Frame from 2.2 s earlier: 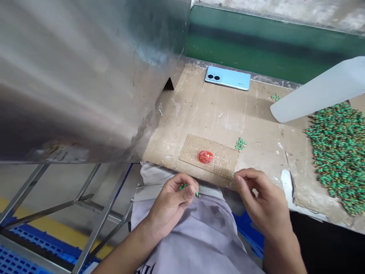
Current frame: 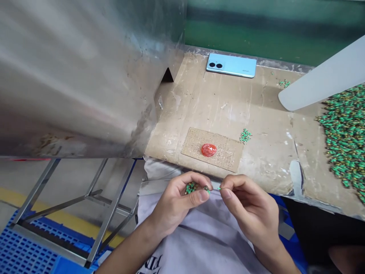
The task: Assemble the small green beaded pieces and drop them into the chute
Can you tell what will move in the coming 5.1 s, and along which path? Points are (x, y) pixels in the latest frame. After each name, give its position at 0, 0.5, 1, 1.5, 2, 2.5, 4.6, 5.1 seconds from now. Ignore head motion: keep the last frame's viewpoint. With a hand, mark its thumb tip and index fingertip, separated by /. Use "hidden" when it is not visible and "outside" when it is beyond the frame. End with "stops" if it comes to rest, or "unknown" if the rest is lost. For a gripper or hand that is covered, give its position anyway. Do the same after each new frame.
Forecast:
bunch of green and gold beaded pieces: (190, 187) (189, 188) (186, 189) (185, 197) (186, 201) (187, 205) (178, 194) (182, 199)
small green beaded piece: (220, 190) (211, 193) (210, 195) (212, 206) (214, 209) (211, 203) (203, 192) (213, 199)
left hand: (212, 191)/(208, 191) (211, 194)/(206, 189) (215, 197)/(210, 194) (219, 208)/(212, 209) (218, 212)/(214, 211) (207, 205)/(215, 203) (196, 193)/(200, 195) (206, 199)/(212, 201)
right hand: (220, 188)/(222, 196) (213, 190)/(215, 197) (212, 193)/(212, 198) (213, 201)/(214, 211) (214, 212)/(217, 216) (217, 207)/(211, 208) (264, 215)/(270, 199) (247, 215)/(248, 196)

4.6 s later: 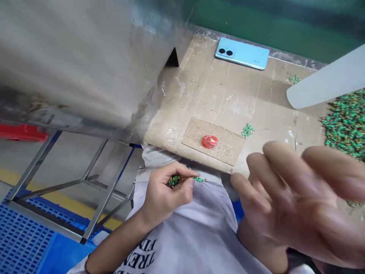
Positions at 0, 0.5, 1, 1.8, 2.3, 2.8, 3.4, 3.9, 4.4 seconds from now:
bunch of green and gold beaded pieces: (175, 180) (179, 185) (177, 190) (179, 186) (188, 163) (178, 177) (191, 179) (188, 180) (186, 168)
small green beaded piece: (200, 180) (210, 187) (209, 191) (202, 186) hidden hidden hidden hidden hidden
left hand: (193, 180)/(197, 182) (203, 186)/(208, 189) (200, 190)/(210, 192) (193, 186)/(199, 192) (195, 165)/(197, 157) (188, 160)/(191, 166) (211, 171)/(212, 187) (204, 175)/(201, 192) (197, 169)/(205, 166)
right hand: (263, 202)/(273, 186) (245, 202)/(247, 184) (211, 202)/(214, 189) (208, 191)/(203, 194) (338, 148)/(345, 149) (246, 136)/(242, 138) (230, 167)/(226, 168) (215, 181)/(206, 178) (223, 151)/(221, 156)

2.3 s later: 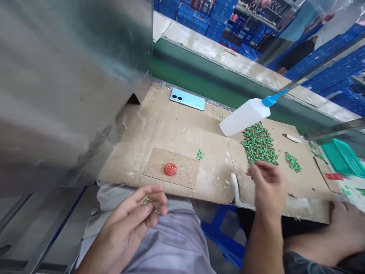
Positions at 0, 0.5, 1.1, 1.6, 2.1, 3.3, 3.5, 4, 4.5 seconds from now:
bunch of green and gold beaded pieces: (148, 201) (138, 220) (154, 218) (150, 219) (148, 206) (151, 198) (151, 197) (161, 200) (159, 201)
small green beaded piece: hidden hidden hidden hidden (178, 176) (174, 170) (177, 170) (194, 187) (194, 189)
left hand: (155, 201)/(159, 191) (149, 197)/(153, 202) (172, 204)/(175, 221) (167, 210)/(165, 230) (158, 205)/(167, 199) (149, 193)/(155, 206) (149, 193)/(160, 196) (162, 197)/(168, 198) (167, 199)/(168, 204)
right hand: (251, 166)/(254, 166) (200, 162)/(199, 164) (189, 194)/(186, 197) (177, 213)/(169, 212) (181, 181)/(180, 186) (177, 172)/(175, 174) (182, 171)/(180, 174) (196, 187)/(196, 192) (196, 188)/(196, 194)

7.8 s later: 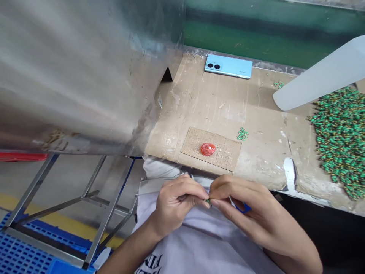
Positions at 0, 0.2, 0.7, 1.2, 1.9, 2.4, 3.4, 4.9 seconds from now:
bunch of green and gold beaded pieces: hidden hidden (187, 197) (187, 199) (184, 195) (186, 197) (194, 176) (191, 187)
left hand: (212, 201)/(211, 203) (206, 196)/(208, 202) (216, 206)/(213, 196) (201, 197)/(211, 197) (199, 201)/(202, 204) (204, 202)/(208, 201) (199, 176)/(205, 167) (211, 186)/(211, 189)
right hand: (215, 202)/(213, 210) (212, 208)/(207, 206) (217, 198)/(211, 200) (219, 201)/(209, 203) (213, 204)/(204, 203) (217, 202)/(210, 204) (324, 146)/(334, 144) (216, 188)/(213, 191)

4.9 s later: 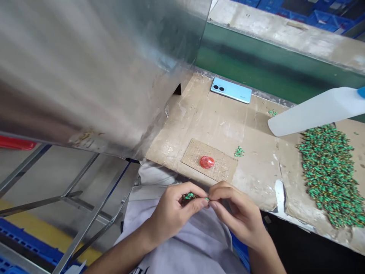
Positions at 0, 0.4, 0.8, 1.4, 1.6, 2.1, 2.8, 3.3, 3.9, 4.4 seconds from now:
bunch of green and gold beaded pieces: (189, 197) (186, 197) (187, 185) hidden hidden hidden (201, 199) (202, 199) (200, 199) (190, 192)
small green beaded piece: (209, 200) (206, 197) (218, 165) (213, 162) (213, 162) (231, 177) (229, 181) (228, 183) (240, 180) (218, 193)
left hand: (209, 199)/(209, 202) (205, 195)/(208, 199) (195, 186)/(200, 178) (190, 175)/(195, 184) (192, 178)/(196, 183) (196, 184)/(202, 186) (214, 199)/(214, 179) (213, 200)/(215, 178) (216, 197)/(216, 196) (207, 190)/(204, 192)
right hand: (213, 202)/(211, 204) (209, 197)/(208, 201) (220, 167)/(220, 172) (215, 163)/(216, 168) (215, 163)/(215, 167) (234, 179)/(234, 184) (232, 184)/(232, 189) (233, 186)/(233, 191) (241, 183)/(242, 189) (220, 195)/(219, 202)

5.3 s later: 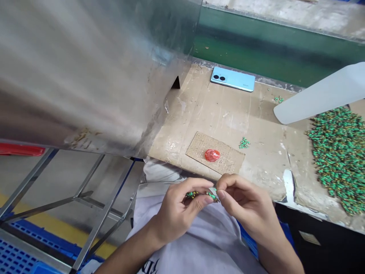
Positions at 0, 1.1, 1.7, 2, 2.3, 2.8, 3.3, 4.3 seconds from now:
bunch of green and gold beaded pieces: (192, 195) (192, 198) (191, 196) (189, 199) (189, 201) (187, 201) (188, 201) (187, 205)
small green beaded piece: (216, 192) (216, 204) (215, 203) (215, 200) (210, 200) (209, 203) (210, 201) (210, 205)
left hand: (211, 196)/(213, 188) (218, 205)/(215, 205) (220, 203)/(214, 203) (216, 205)/(216, 200) (208, 203)/(217, 199) (207, 205)/(214, 206) (205, 204)/(209, 207) (203, 207)/(208, 211)
right hand: (216, 190)/(219, 198) (216, 199)/(219, 209) (215, 208)/(214, 209) (218, 205)/(217, 208) (218, 204)/(213, 207) (220, 205)/(212, 208) (213, 205)/(214, 209) (214, 207)/(215, 211)

